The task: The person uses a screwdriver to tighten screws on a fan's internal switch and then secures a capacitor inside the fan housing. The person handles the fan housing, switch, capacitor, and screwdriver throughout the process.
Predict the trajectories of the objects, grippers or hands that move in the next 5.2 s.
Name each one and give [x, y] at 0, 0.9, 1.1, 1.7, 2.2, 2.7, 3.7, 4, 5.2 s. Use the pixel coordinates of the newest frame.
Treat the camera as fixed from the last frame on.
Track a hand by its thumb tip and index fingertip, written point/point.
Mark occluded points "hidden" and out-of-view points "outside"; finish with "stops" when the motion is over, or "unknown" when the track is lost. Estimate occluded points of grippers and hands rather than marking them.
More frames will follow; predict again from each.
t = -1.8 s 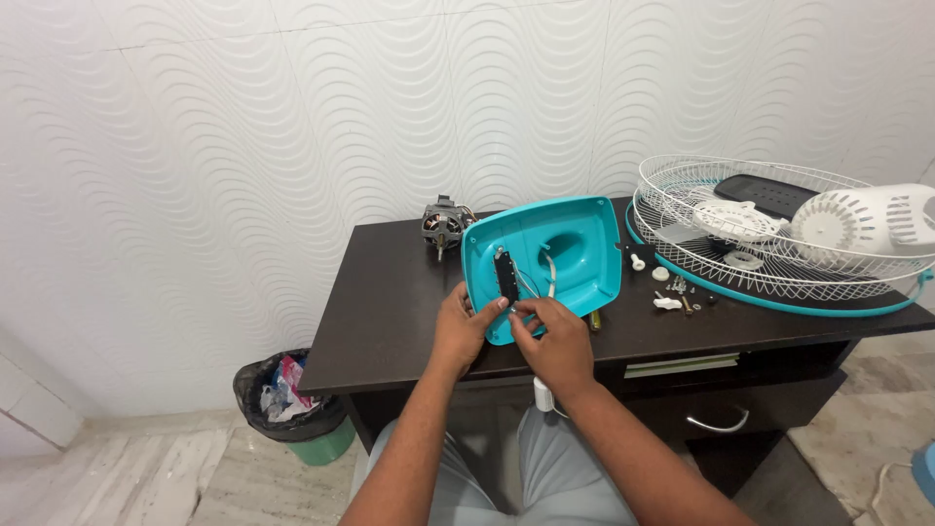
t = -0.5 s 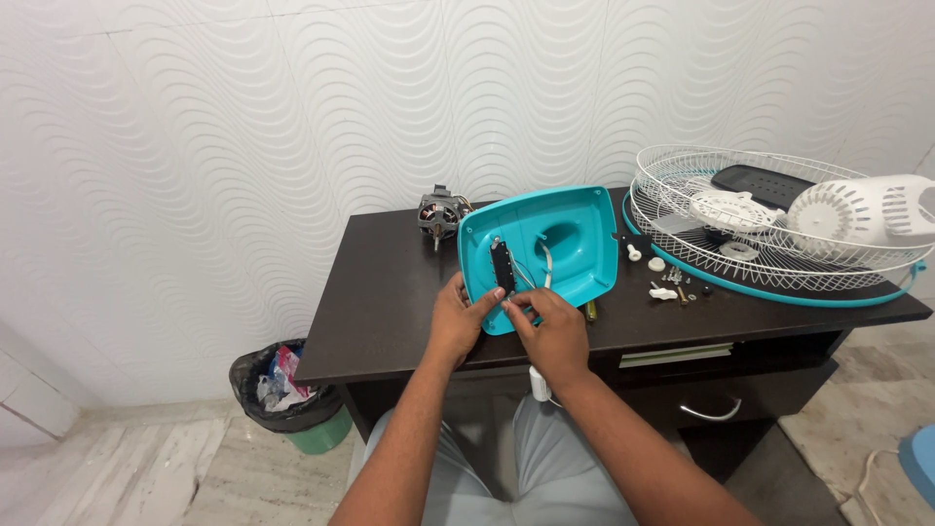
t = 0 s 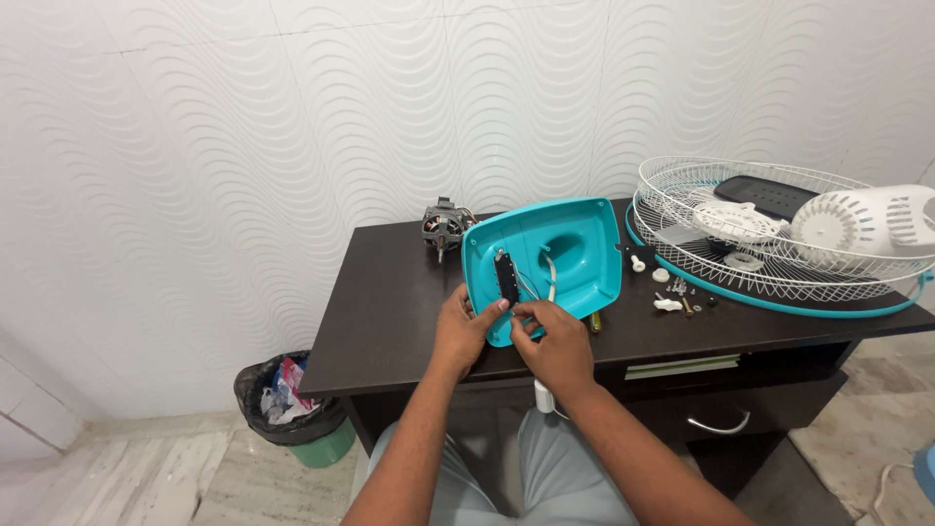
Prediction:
yellow-handled screwdriver: [595, 321] [595, 321] [595, 321] [597, 317] [602, 319] [612, 310] [550, 330] stops
right hand: [513, 322]/[517, 309] [548, 313]/[551, 313] [618, 308]/[615, 299] [588, 322]/[614, 286] [586, 326]/[610, 319] [614, 319]/[634, 322] [554, 341]/[556, 324] [550, 340]/[549, 321] [541, 331]/[548, 324]

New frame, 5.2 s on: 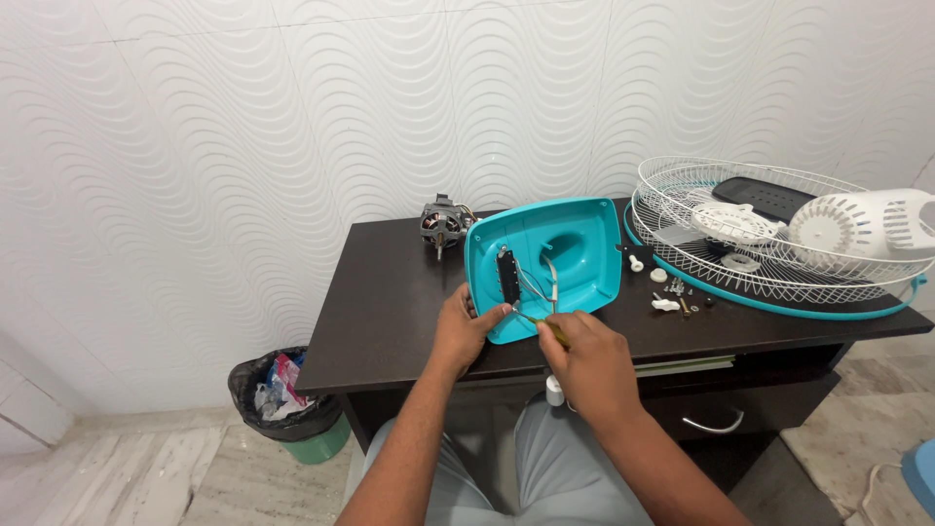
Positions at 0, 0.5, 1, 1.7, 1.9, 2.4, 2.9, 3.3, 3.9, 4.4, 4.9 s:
right hand: [540, 329]/[548, 321] [539, 327]/[558, 338] [544, 326]/[563, 342] [541, 326]/[553, 325] [545, 339]/[559, 321] [543, 327]/[559, 335] [547, 333]/[566, 340] [548, 342]/[559, 329] [548, 345]/[565, 331] [543, 330]/[556, 334] [546, 349]/[560, 330]

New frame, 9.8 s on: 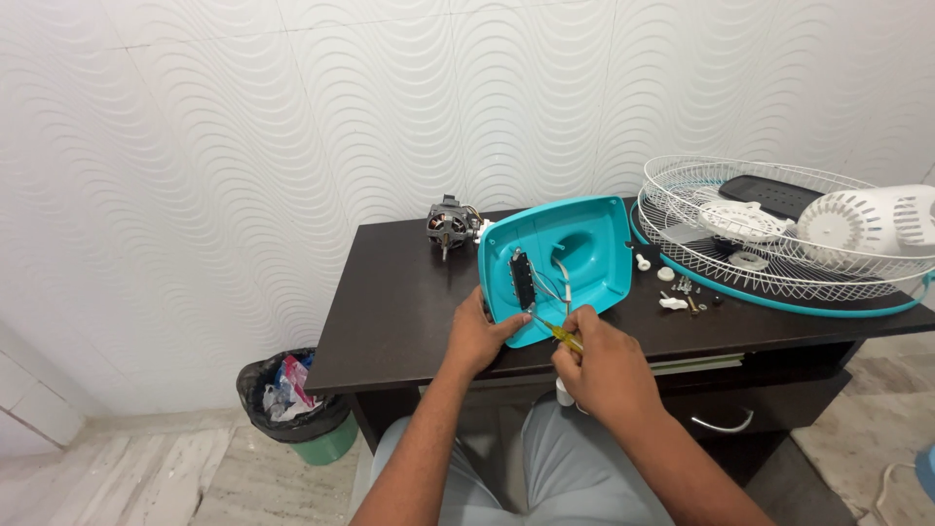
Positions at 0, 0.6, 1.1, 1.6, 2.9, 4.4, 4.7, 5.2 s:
yellow-handled screwdriver: [562, 336] [556, 329] [563, 330] [558, 332] [558, 329] [550, 329] [551, 329] [545, 324]
right hand: [560, 344]/[571, 327] [566, 328]/[578, 335] [571, 344]/[576, 329] [557, 338]/[568, 323] [557, 336]/[569, 335] [559, 342]/[566, 342] [562, 327]/[552, 337] [562, 352]/[560, 324]

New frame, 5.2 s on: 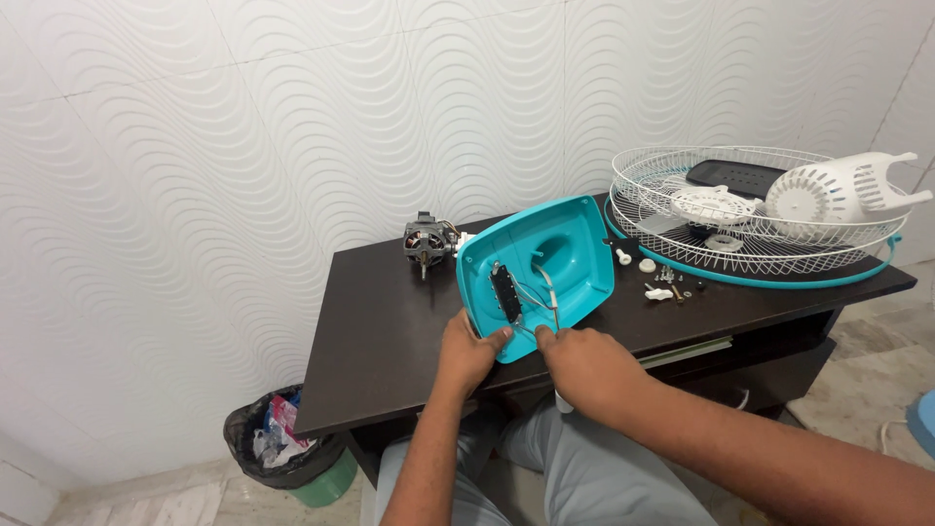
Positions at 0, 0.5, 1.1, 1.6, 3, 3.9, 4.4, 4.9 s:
yellow-handled screwdriver: [533, 335] [536, 332] [534, 332] [540, 334] [550, 336] stops
right hand: [554, 360]/[548, 332] [546, 341]/[548, 339] [539, 343]/[545, 336] [543, 340]/[561, 339] [544, 339]/[559, 327] [559, 338]/[565, 330] [552, 342]/[561, 330] [551, 347]/[558, 331]

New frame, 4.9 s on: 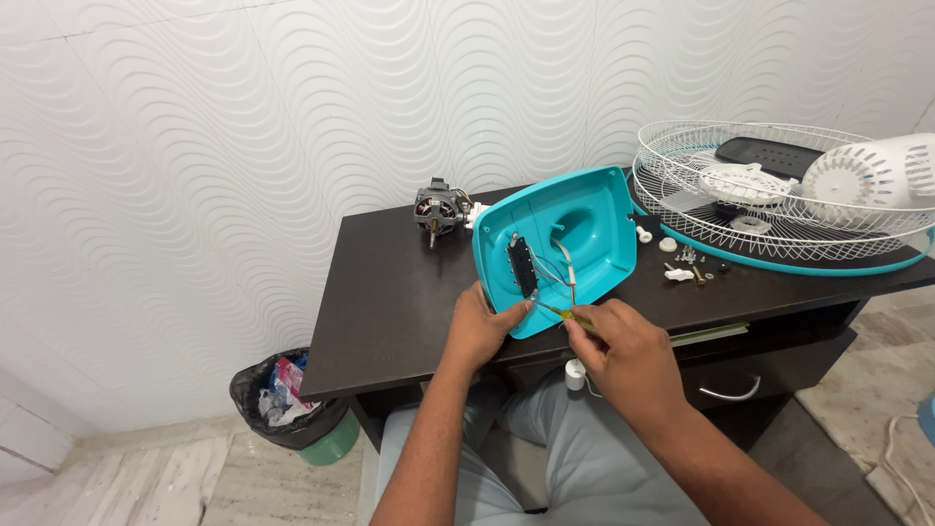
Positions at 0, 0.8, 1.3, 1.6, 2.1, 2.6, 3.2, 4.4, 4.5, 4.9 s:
yellow-handled screwdriver: [568, 316] [551, 309] [552, 312] [560, 323] [549, 311] [563, 320] [567, 296] [528, 300] stops
right hand: [567, 327]/[576, 311] [562, 333]/[557, 318] [559, 332]/[559, 318] [549, 328]/[559, 319] [557, 331]/[556, 317] [556, 328]/[562, 314] [566, 314]/[572, 288] [525, 312]/[537, 298] stops

